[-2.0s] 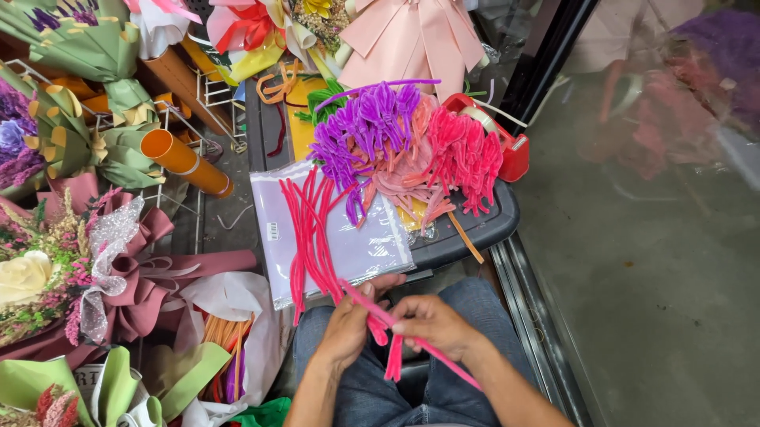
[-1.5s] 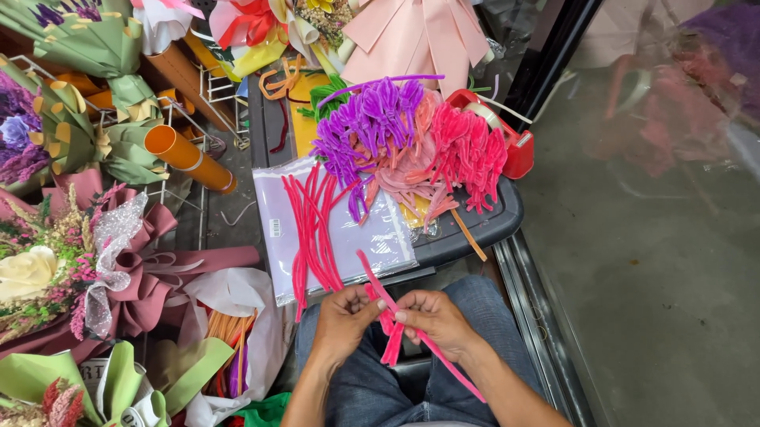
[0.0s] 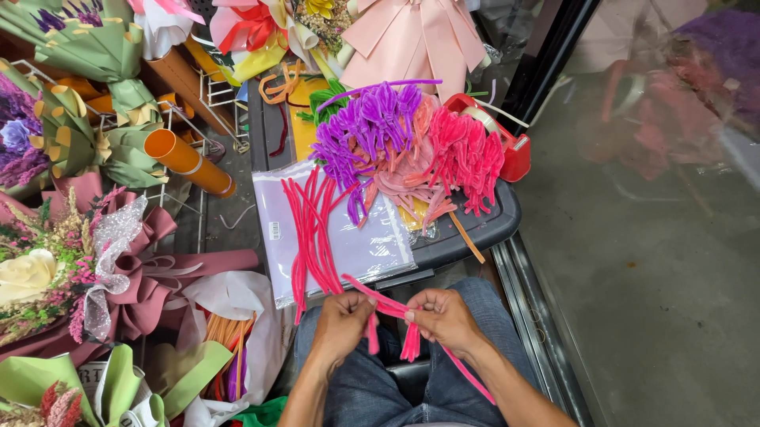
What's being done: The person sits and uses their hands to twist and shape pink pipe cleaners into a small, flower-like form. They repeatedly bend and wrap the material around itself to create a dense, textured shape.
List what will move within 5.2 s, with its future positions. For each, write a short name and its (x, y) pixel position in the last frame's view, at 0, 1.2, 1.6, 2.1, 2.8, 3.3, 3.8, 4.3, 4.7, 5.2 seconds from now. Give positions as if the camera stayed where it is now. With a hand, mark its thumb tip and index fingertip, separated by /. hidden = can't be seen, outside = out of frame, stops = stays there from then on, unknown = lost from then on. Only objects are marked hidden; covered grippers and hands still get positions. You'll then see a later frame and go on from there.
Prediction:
pink pipe cleaner bundle: (397, 312) (395, 308) (396, 314) (398, 313) (398, 313) (389, 312) (394, 317) (397, 319) (364, 301) (392, 323)
left hand: (375, 298)/(378, 319) (392, 302)/(401, 292) (392, 312)/(391, 326) (393, 310)/(402, 314) (396, 311)/(400, 324) (391, 305)/(400, 311) (399, 311)/(385, 336) (402, 312)/(394, 335) (361, 286)/(357, 313) (392, 326)/(383, 346)
right hand: (403, 315)/(406, 313) (394, 302)/(396, 303) (394, 306)/(397, 306) (406, 305)/(405, 302) (399, 306)/(401, 300) (402, 309)/(395, 298) (384, 290)/(381, 294) (384, 282)/(380, 285) (407, 354)/(392, 326) (443, 270)/(445, 271)

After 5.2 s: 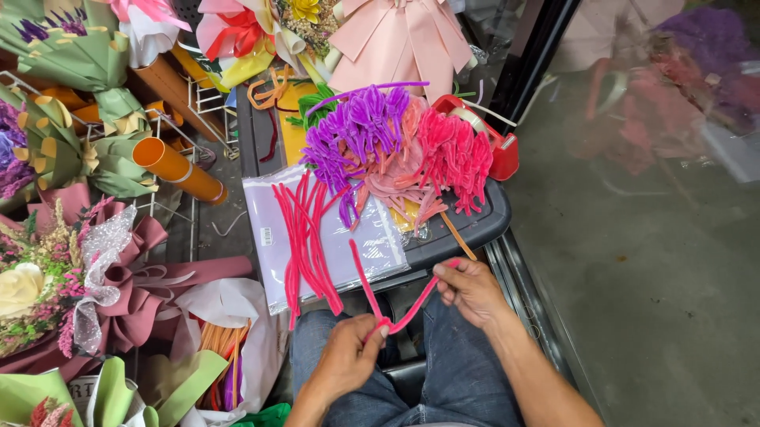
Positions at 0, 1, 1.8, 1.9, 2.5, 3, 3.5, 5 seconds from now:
pink pipe cleaner bundle: (386, 324) (402, 327) (411, 323) (405, 310) (404, 312) (395, 323) (388, 311) (398, 320)
left hand: (385, 327)/(378, 348) (396, 351)/(389, 357) (409, 332)/(418, 345) (402, 324)/(413, 332) (406, 326)/(409, 324) (399, 324)/(401, 337) (386, 318)/(398, 320) (391, 317)/(395, 317)
right hand: (435, 269)/(438, 270) (396, 265)/(384, 267) (439, 234)/(432, 244) (430, 234)/(411, 240) (405, 269)/(393, 284) (415, 270)/(411, 287) (393, 300)/(386, 298) (396, 308)/(408, 328)

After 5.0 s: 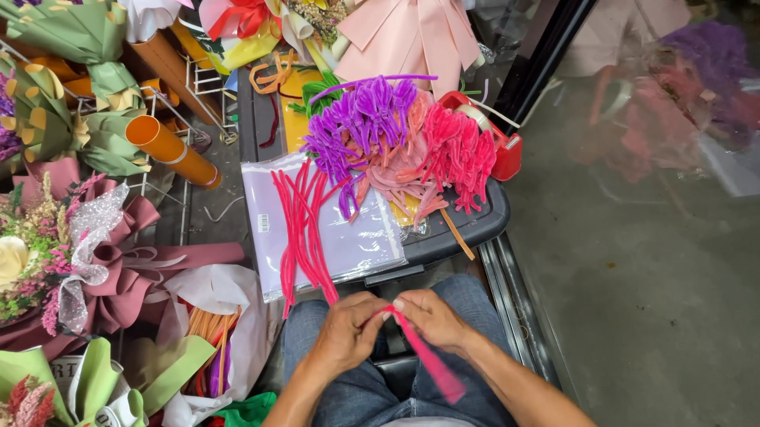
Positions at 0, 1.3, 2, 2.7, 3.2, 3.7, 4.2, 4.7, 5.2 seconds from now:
pink pipe cleaner bundle: (395, 314) (409, 306) (399, 310) (403, 308) (397, 306) (403, 296) (405, 290) (397, 309) (397, 305)
left hand: (389, 311)/(393, 311) (407, 307)/(404, 293) (398, 316)/(399, 322) (393, 328)/(398, 337) (387, 323)/(394, 326) (395, 329)/(376, 314) (382, 318)/(388, 333) (384, 319)/(382, 301) (392, 320)/(399, 328)
right hand: (393, 302)/(404, 323) (406, 297)/(395, 292) (393, 295)/(392, 313) (402, 300)/(402, 317) (395, 312)/(392, 309) (399, 297)/(400, 297) (400, 293)/(401, 299) (394, 315)/(393, 317) (392, 308)/(395, 310)

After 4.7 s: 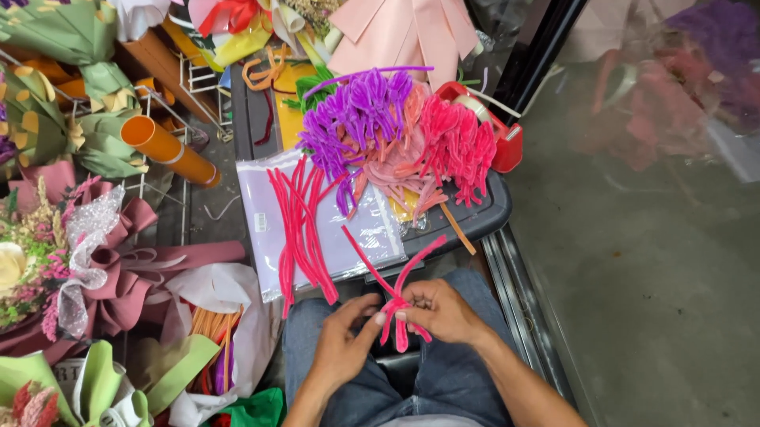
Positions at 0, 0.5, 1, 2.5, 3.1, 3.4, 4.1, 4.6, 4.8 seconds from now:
left hand: (383, 317)/(382, 298) (392, 318)/(400, 325) (389, 321)/(395, 344) (388, 326)/(398, 330) (392, 337)/(397, 346) (379, 325)/(385, 340) (394, 327)/(403, 335) (392, 336)/(385, 358) (388, 345)/(392, 360)
right hand: (394, 313)/(393, 314) (392, 305)/(396, 307) (398, 297)/(396, 306) (399, 306)/(401, 313) (397, 303)/(399, 313) (404, 317)/(396, 315) (400, 314)/(405, 318) (398, 302)/(403, 314) (402, 310)/(396, 320)

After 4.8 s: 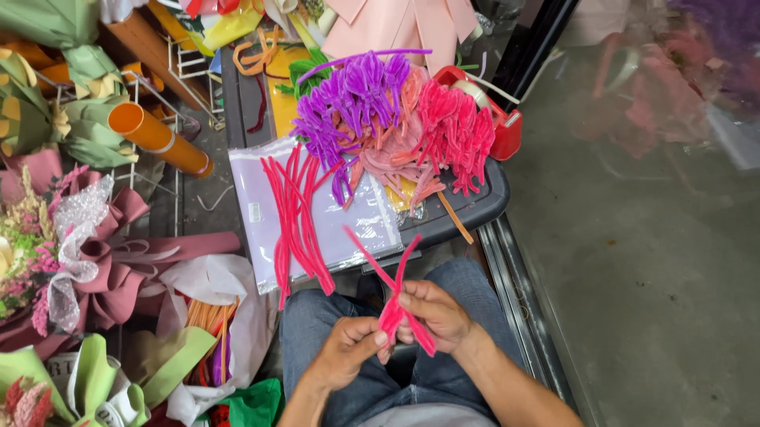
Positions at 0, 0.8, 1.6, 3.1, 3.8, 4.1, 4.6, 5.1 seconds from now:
pink pipe cleaner bundle: (394, 310) (396, 298) (390, 294) (396, 305) (392, 293) (389, 292) (390, 299) (402, 313)
left hand: (385, 335)/(389, 350) (399, 322)/(407, 322) (385, 314)/(390, 332) (386, 322)/(387, 340) (389, 311)/(399, 320) (390, 309)/(402, 311) (389, 316)/(387, 339) (401, 336)/(392, 349)
right hand: (400, 300)/(394, 309) (392, 301)/(402, 300) (398, 310)/(393, 304) (407, 303)/(401, 307) (394, 299)/(398, 298) (391, 299)/(397, 296) (391, 287)/(390, 292) (401, 294)/(406, 309)

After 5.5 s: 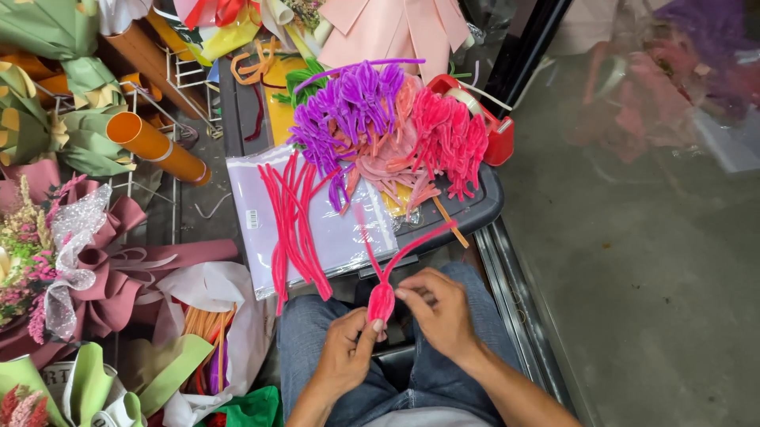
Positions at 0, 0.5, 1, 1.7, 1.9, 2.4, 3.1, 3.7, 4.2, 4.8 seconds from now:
pink pipe cleaner bundle: (381, 300) (380, 302) (383, 296) (380, 286) (376, 286) (371, 282) (374, 277) (380, 301) (378, 294) (372, 291)
left hand: (379, 320)/(384, 334) (379, 320)/(387, 332) (384, 313)/(393, 327) (384, 303)/(390, 323) (382, 302)/(389, 321) (382, 297)/(392, 308) (383, 292)/(394, 300) (371, 277)/(372, 304) (357, 269)/(358, 303) (335, 257)/(354, 262)
right hand: (398, 290)/(398, 290) (401, 287)/(402, 284) (398, 283)/(388, 278) (392, 292)/(389, 285) (390, 296)/(386, 287) (388, 296)/(383, 290) (386, 299)/(368, 305) (392, 317)/(393, 336) (392, 310)/(390, 329) (397, 306)/(391, 327)

